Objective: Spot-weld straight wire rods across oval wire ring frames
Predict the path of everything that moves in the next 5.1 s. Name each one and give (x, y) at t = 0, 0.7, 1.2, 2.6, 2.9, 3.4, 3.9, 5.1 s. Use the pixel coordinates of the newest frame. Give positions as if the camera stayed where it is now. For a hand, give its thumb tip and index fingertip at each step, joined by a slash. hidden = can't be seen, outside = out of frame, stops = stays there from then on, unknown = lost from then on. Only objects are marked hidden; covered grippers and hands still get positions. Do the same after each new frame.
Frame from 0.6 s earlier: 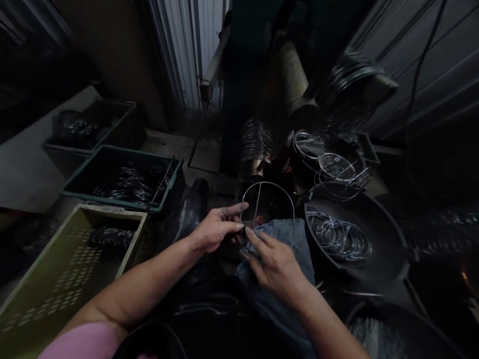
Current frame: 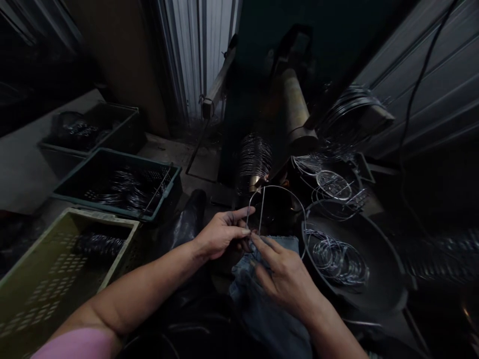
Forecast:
oval wire ring frame: (276, 219) (280, 214) (279, 216) (255, 242) (247, 232) (241, 228) (238, 224) (247, 216)
straight wire rod: (262, 209) (264, 205) (265, 206) (244, 236) (235, 229) (228, 225) (224, 222) (231, 211)
straight wire rod: hidden hidden hidden hidden hidden hidden (283, 223) (263, 207)
small bunch of straight wire rods: hidden hidden hidden outside (455, 358) (369, 296) (288, 236) (243, 216)
left hand: (252, 234)/(254, 209) (254, 226)/(258, 203) (254, 224)/(258, 202) (248, 256)/(249, 234) (233, 248)/(235, 225) (219, 239)/(222, 218) (215, 233)/(218, 213) (219, 221)/(225, 201)
right hand: (259, 261)/(249, 234) (263, 251)/(251, 226) (263, 252)/(253, 229) outside/(373, 357) (386, 336)/(395, 326) (270, 289)/(271, 252) (279, 266)/(271, 246) (258, 250)/(250, 233)

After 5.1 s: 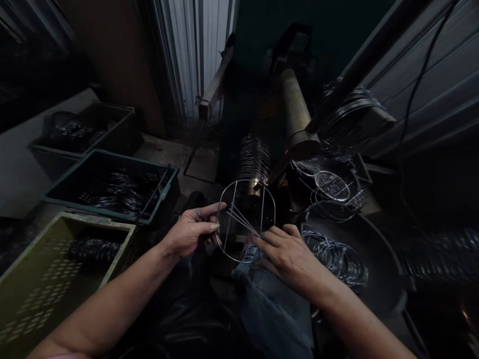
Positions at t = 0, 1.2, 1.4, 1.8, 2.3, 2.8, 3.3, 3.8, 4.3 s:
oval wire ring frame: (247, 220) (238, 211) stops
straight wire rod: (230, 215) (228, 204) stops
small bunch of straight wire rods: (243, 221) (313, 247) (325, 251) (315, 242) (319, 246) (321, 249) stops
right hand: (258, 257)/(250, 239) (283, 265)/(283, 235) (304, 264)/(301, 252) (298, 262)/(296, 249) (303, 263)/(300, 252) stops

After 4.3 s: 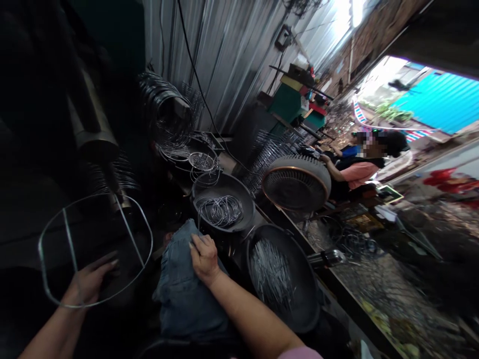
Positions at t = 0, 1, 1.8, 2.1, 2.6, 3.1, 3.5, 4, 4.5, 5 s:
oval wire ring frame: (95, 250) (113, 247) (139, 280) (134, 268) (128, 246) (134, 253) (151, 243) (151, 239) (148, 239) (122, 232)
straight wire rod: (73, 254) hidden (103, 305) (99, 289) (93, 265) (100, 270) (121, 253) (122, 247) (116, 247) (90, 242)
straight wire rod: (131, 234) hidden (137, 261) (138, 257) (129, 233) (137, 241) (157, 240) (156, 236) (154, 239) (127, 227)
small bunch of straight wire rods: (199, 223) hidden (150, 225) (147, 213) (134, 190) (159, 193) (177, 196) hidden hidden hidden
left hand: (119, 262)/(118, 254) (70, 311)/(79, 294) (75, 307)/(87, 283) (70, 287)/(81, 266) (52, 263)/(66, 245) (68, 258)/(78, 244) (108, 241)/(107, 228) (103, 233)/(112, 222) (97, 232)/(107, 223) (70, 239)/(66, 223)
right hand: (192, 245)/(188, 236) (28, 300)/(38, 303) (128, 255)/(142, 248) (123, 238)/(138, 232) (109, 217)/(129, 211) (128, 221)/(139, 216) (151, 218)/(160, 213) (151, 214)/(161, 212) (147, 217)/(159, 212) (129, 210)/(144, 203)

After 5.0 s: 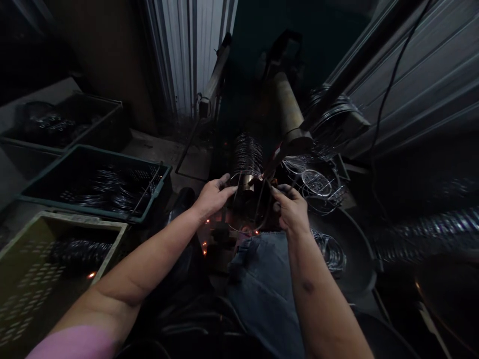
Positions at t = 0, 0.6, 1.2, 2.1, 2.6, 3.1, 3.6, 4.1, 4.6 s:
left hand: (236, 190)/(233, 179) (227, 220)/(224, 214) (229, 218)/(227, 217) (237, 226)/(231, 221) (233, 228)/(228, 222) (218, 229)/(215, 223) stops
right hand: (275, 192)/(280, 193) (275, 227)/(275, 230) (294, 220)/(290, 224) (330, 245)/(333, 248) (329, 245)/(329, 246) (341, 252)/(337, 252) (326, 235)/(334, 249) (322, 240)/(325, 245) (347, 256)/(349, 252)

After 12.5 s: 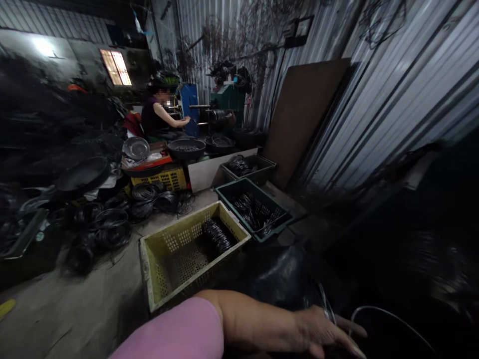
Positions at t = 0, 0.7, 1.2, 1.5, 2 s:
oval wire ring: hidden hidden (422, 329) (444, 325) (462, 332)
small bunch of wire pieces: hidden hidden (356, 272) (368, 264) (380, 268)

